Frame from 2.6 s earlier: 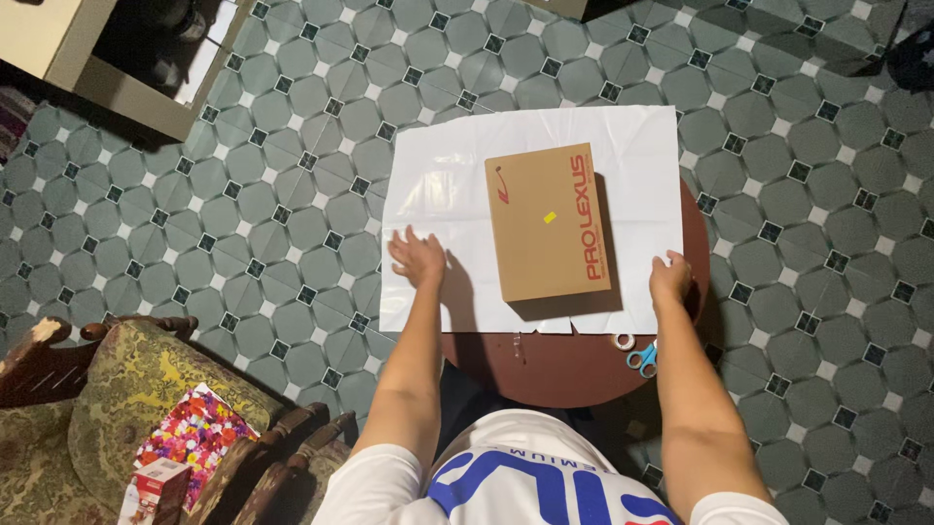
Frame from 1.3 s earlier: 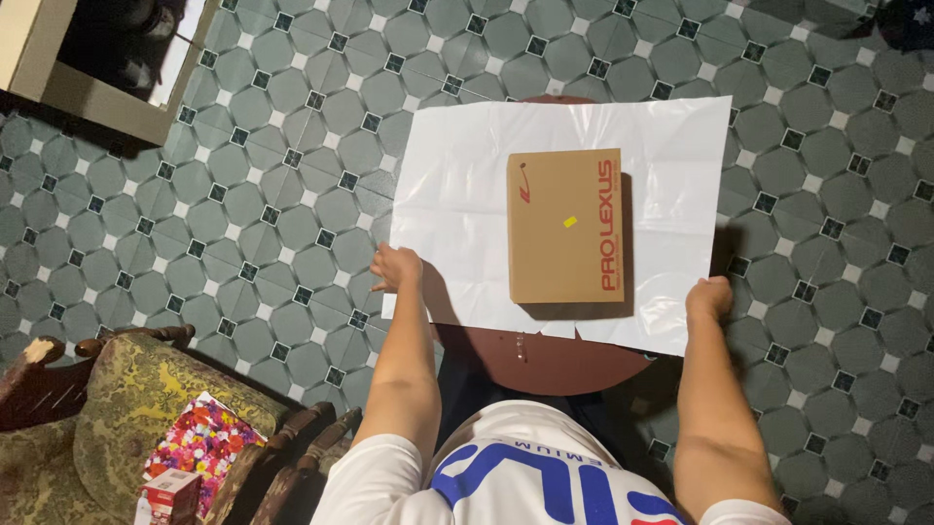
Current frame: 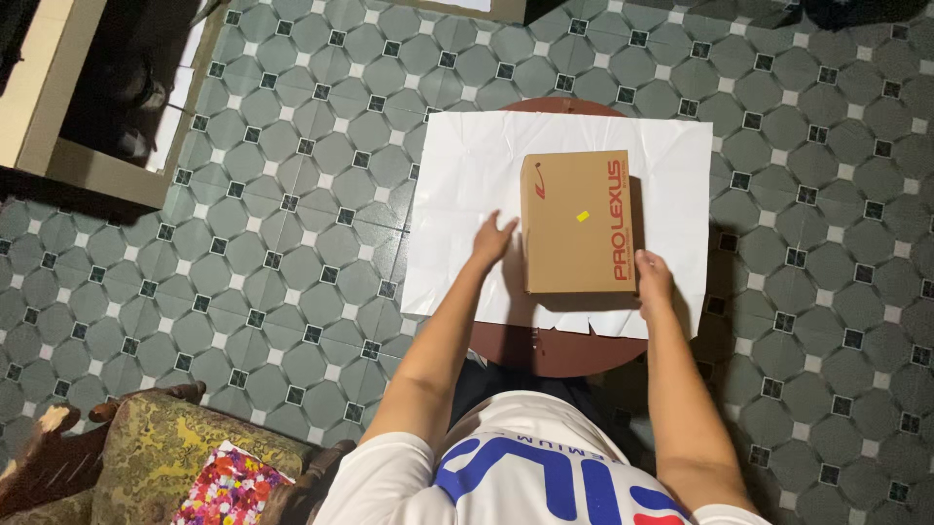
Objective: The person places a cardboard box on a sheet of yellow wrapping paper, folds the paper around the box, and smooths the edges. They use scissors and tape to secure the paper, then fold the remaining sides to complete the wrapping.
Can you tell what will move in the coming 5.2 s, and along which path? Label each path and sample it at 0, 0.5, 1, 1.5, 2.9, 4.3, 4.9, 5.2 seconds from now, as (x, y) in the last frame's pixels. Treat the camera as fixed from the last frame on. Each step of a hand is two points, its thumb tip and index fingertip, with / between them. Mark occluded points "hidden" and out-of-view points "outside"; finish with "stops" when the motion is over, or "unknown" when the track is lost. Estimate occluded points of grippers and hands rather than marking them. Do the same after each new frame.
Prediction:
brown cardboard box: (579, 223) (567, 239) (565, 251) (562, 265) (590, 252) (574, 253) stops
left hand: (517, 217)/(494, 207) (535, 251)/(516, 229) (526, 254)/(505, 228) (514, 270)/(495, 232) (526, 256)/(488, 236) (495, 231)/(491, 223) (496, 238)/(495, 231) (496, 239)/(494, 233)
right hand: (638, 255)/(645, 256) (607, 272)/(616, 259) (604, 271)/(606, 257) (597, 270)/(615, 251) (604, 242)/(601, 226) (629, 264)/(637, 260) (618, 281)/(626, 278) (618, 282)/(626, 277)

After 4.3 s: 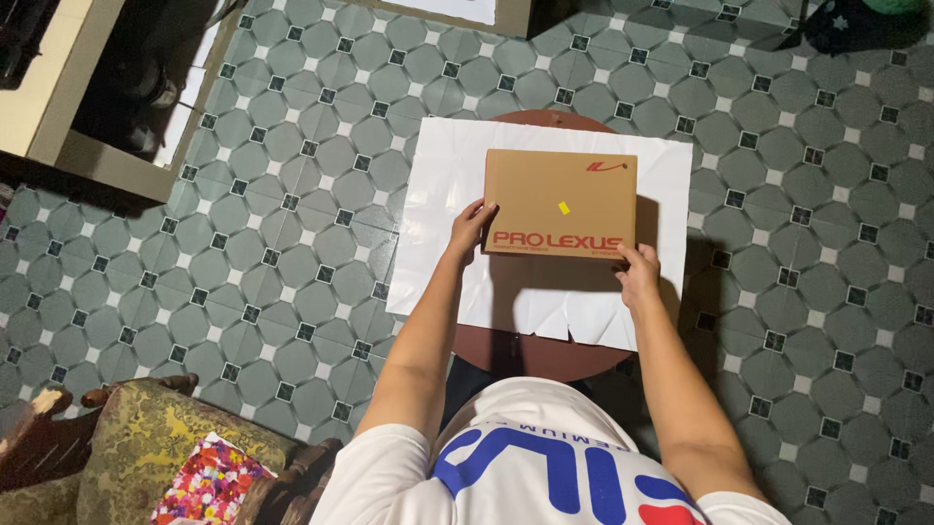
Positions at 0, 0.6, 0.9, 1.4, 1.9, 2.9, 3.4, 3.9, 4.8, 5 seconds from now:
brown cardboard box: (560, 204) (556, 221) (556, 222) (555, 224) (554, 226) (551, 227) (545, 231) (540, 232) (553, 247) (551, 246)
left hand: (491, 205)/(488, 200) (492, 214)/(492, 210) (492, 216)/(491, 212) (491, 217)/(491, 213) (491, 220)/(483, 216) (545, 222)/(530, 188) (539, 223)/(524, 189) (535, 223)/(519, 190) (538, 242)/(530, 208) (539, 241)/(529, 207)
right hand: (621, 243)/(629, 241) (610, 261)/(619, 259) (610, 262)/(619, 259) (608, 262)/(618, 257) (604, 264)/(617, 260) (582, 259)/(611, 232) (555, 227)/(582, 197) (566, 225)/(600, 200) (539, 237)/(536, 211) (542, 230)/(552, 203)

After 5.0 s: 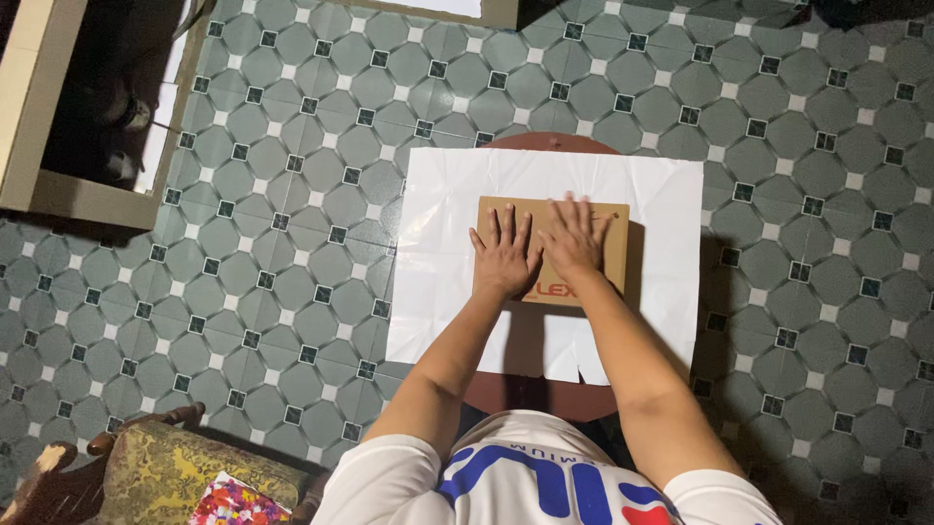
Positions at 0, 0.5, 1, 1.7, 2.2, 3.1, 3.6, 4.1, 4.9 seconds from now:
brown cardboard box: (552, 252) (559, 251) (554, 247) (549, 230) (546, 229) (553, 230) (560, 228) (549, 226) (533, 211)
yellow wrapping paper with white back: (448, 255) (448, 255) (448, 255) (448, 255) (448, 255) (448, 255) (448, 255) (448, 255) (421, 260)
left hand: (538, 250)/(525, 214) (530, 227)/(498, 189) (497, 209)/(474, 193) (485, 238)/(476, 220) (483, 233)/(473, 216) (490, 234)/(476, 219) (499, 237)/(479, 218) (505, 287)/(506, 261) (493, 341)/(499, 331)
right hand: (542, 234)/(551, 203) (553, 235)/(566, 202) (584, 248)/(619, 218) (598, 241)/(609, 236) (595, 241)/(608, 240) (601, 243)/(625, 235) (603, 256)/(636, 233) (563, 291)/(580, 262) (539, 350)/(540, 329)

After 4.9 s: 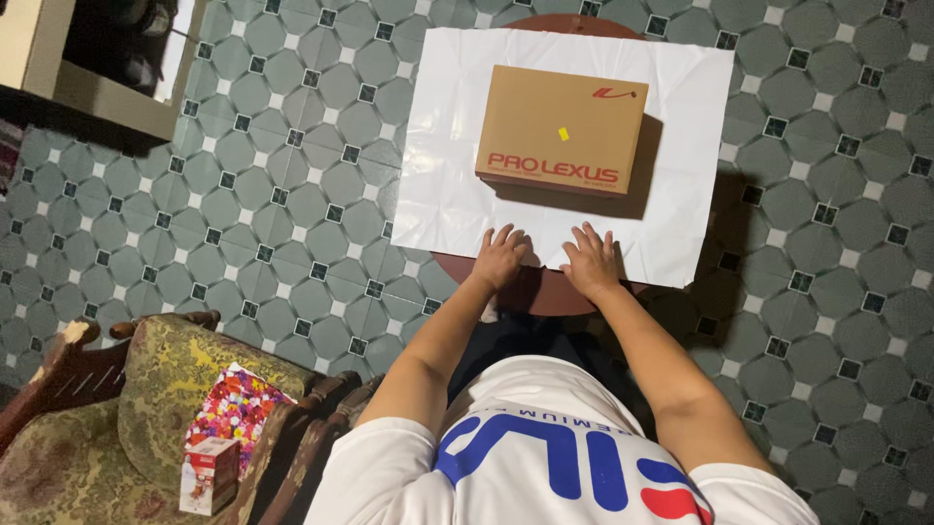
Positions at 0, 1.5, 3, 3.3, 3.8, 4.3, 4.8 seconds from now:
yellow wrapping paper with white back: (452, 149) (463, 131) (467, 95) (464, 93) (457, 94) (461, 98) (480, 102)
left hand: (516, 256)/(522, 247) (520, 232)/(524, 224) (509, 151)/(511, 145) (511, 148)/(512, 145) (506, 146)/(502, 139) (515, 151)/(507, 144) (484, 192)/(492, 161)
right hand: (563, 268)/(565, 246) (593, 234)/(596, 232) (611, 160)/(615, 156) (607, 181)/(618, 157) (560, 173)/(568, 152) (529, 164)/(531, 147) (545, 165)/(543, 157)

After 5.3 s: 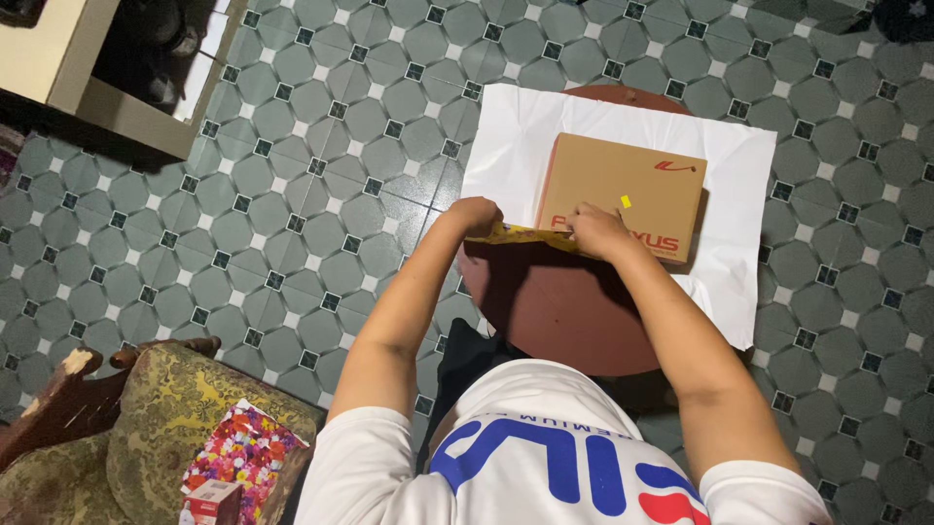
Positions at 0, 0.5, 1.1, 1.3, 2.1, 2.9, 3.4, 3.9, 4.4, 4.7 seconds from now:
yellow wrapping paper with white back: (515, 169) (515, 175) (509, 167) (512, 164) (501, 157) (473, 157) (468, 158) (470, 161) (478, 168) (478, 171)
left hand: (489, 229)/(494, 228) (485, 244)/(485, 244) (473, 217)/(478, 217) (473, 206)/(478, 205) (588, 268)/(605, 243) (567, 246)/(574, 229) (555, 240)/(565, 232) (562, 228)/(567, 223) (567, 239)/(570, 230) (571, 242)/(592, 230)
right hand: (574, 237)/(567, 229) (553, 267)/(538, 242) (572, 255)/(571, 246) (581, 240)/(583, 232) (583, 210)/(590, 202) (602, 326)/(617, 268) (645, 290)/(628, 282) (644, 253)/(640, 250) (639, 252)/(634, 245) (663, 267)/(652, 263)

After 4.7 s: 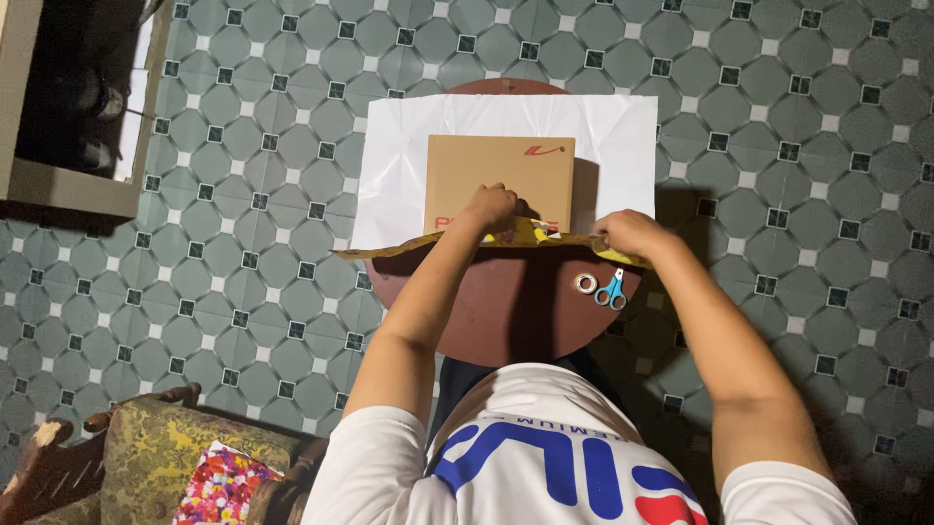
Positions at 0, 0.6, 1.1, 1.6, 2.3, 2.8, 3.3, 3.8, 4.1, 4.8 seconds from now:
yellow wrapping paper with white back: (403, 179) (407, 179) (414, 180) (426, 174) (436, 178) (445, 185) (444, 183) stops
left hand: (509, 233)/(529, 217) (511, 237)/(533, 218) (485, 241)/(487, 203) (462, 225)/(470, 218) (478, 224)/(467, 216) (385, 264)/(384, 227) (407, 274)/(412, 255) (408, 248)/(412, 242) (402, 237)/(390, 218) (516, 264)/(527, 241)
right hand: (604, 241)/(595, 238) (546, 229)/(550, 203) (540, 221)/(544, 217) (553, 223)/(558, 216) (485, 233)/(485, 213) (492, 234)/(498, 219) (496, 234)/(503, 218) (498, 234)/(505, 220) (498, 230)/(507, 220) (513, 217)/(513, 210)

